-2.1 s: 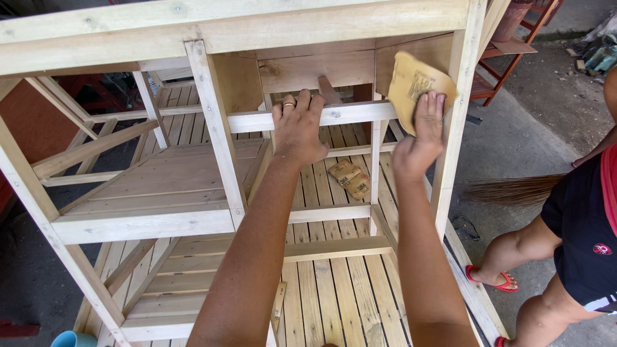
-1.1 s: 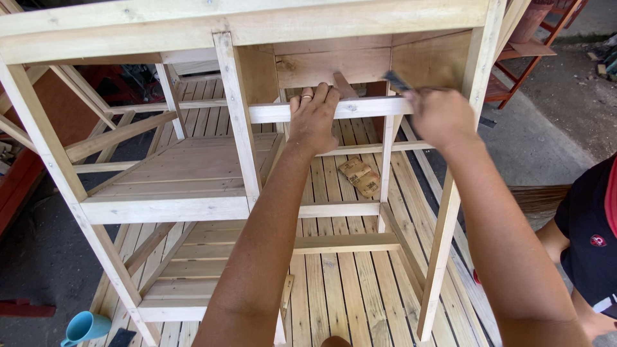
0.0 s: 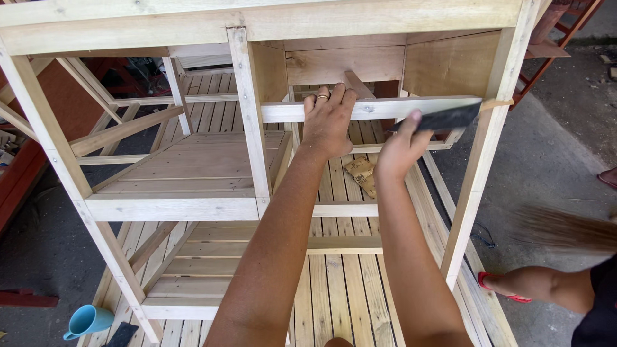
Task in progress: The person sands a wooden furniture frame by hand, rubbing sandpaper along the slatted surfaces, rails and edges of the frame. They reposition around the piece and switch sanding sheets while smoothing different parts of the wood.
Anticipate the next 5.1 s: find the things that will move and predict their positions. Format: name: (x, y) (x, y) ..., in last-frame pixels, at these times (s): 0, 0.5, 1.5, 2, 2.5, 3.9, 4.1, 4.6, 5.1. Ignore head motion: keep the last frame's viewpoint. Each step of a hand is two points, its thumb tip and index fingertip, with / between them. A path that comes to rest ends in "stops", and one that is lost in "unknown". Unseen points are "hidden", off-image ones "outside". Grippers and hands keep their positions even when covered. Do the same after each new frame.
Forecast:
sandpaper sheet with yellow back and dark grit: (448, 114) (460, 124) (461, 128) (431, 127) (389, 126) (320, 130) (389, 128) (344, 105) (308, 76)
left hand: (340, 139)/(353, 95) (339, 144)/(353, 96) (339, 143)/(352, 93) (287, 137)/(259, 100) (275, 148)/(239, 116) (273, 145)/(238, 112) (274, 150)/(238, 111) (262, 144)/(207, 112) (262, 109)/(229, 86)
right hand: (426, 108)/(425, 109) (435, 110)/(435, 114) (450, 105)/(446, 101) (416, 109)/(415, 102) (366, 120)/(373, 111) (317, 120)/(300, 113) (380, 133)/(363, 118) (372, 123)/(376, 73) (336, 86)/(307, 43)

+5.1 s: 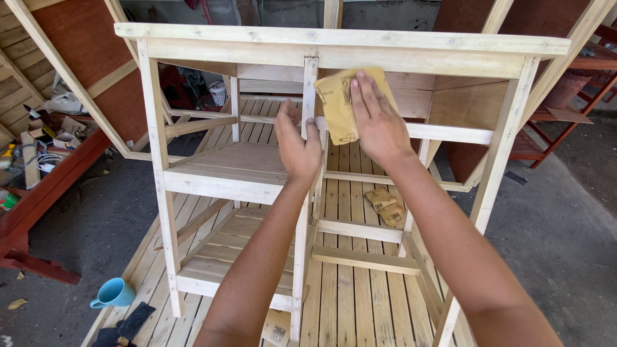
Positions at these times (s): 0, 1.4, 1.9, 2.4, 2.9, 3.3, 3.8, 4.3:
sandpaper sheet with yellow back and dark grit: (351, 103) (360, 86) (396, 93) (434, 87) (533, 88) (486, 203) (495, 114) (439, 241)
left hand: (309, 125)/(287, 103) (321, 124)/(304, 132) (321, 124)/(304, 119) (319, 124)/(302, 118) (312, 123)/(296, 126) (301, 125)/(283, 127) (415, 146)/(409, 118) (400, 136)/(390, 126)
right hand: (372, 114)/(354, 78) (372, 94)/(359, 70) (400, 105)/(393, 84) (461, 90)/(433, 71) (516, 113)/(546, 67) (467, 229)/(492, 194) (463, 148)/(499, 106) (422, 248)/(446, 217)

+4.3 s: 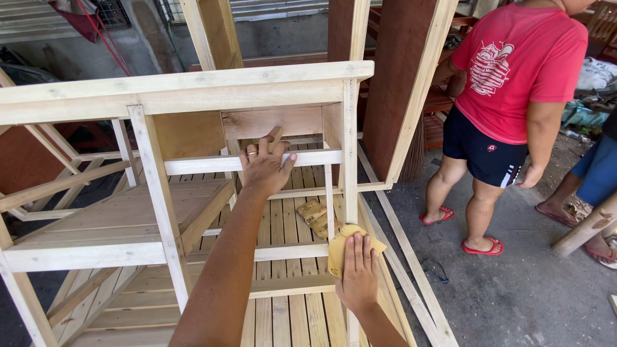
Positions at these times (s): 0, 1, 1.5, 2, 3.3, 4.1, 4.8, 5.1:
sandpaper sheet with yellow back and dark grit: (352, 251) (342, 113) (352, 263) (270, 255) (138, 116) (52, 118) (229, 107) (64, 119)
left hand: (295, 156)/(287, 146) (293, 156)/(283, 143) (291, 187)/(270, 167) (241, 238)/(255, 232) (158, 135)/(158, 104) (78, 138)/(80, 106) (226, 127)/(240, 104) (94, 142)/(97, 109)
right hand: (339, 261)/(353, 226) (331, 146)/(348, 111) (342, 283)/(349, 253) (282, 247)/(277, 246) (209, 173)/(223, 156) (224, 157)/(246, 148) (231, 157)/(249, 146) (227, 159)/(243, 150)

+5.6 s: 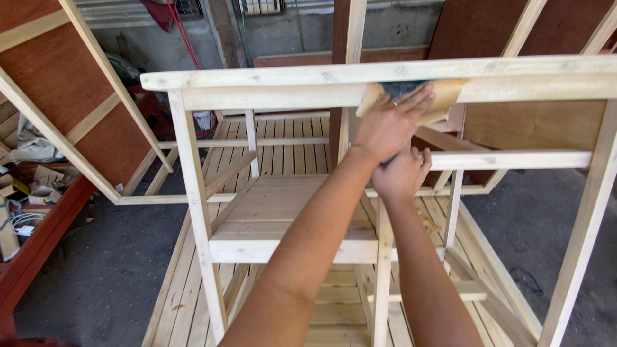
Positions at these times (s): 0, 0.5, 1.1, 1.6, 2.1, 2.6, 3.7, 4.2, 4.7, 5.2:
sandpaper sheet with yellow back and dark grit: (410, 100) (233, 106) (377, 95) (251, 107) (392, 97) (228, 106) (226, 110) (371, 99) (221, 109) (231, 102)
left hand: (403, 116)/(428, 94) (251, 135)/(268, 100) (366, 114)/(395, 94) (260, 134)/(278, 104) (380, 114)/(407, 95) (245, 133)/(259, 103) (246, 134)/(252, 105) (372, 117)/(391, 95) (249, 131)/(243, 95) (254, 124)/(267, 101)

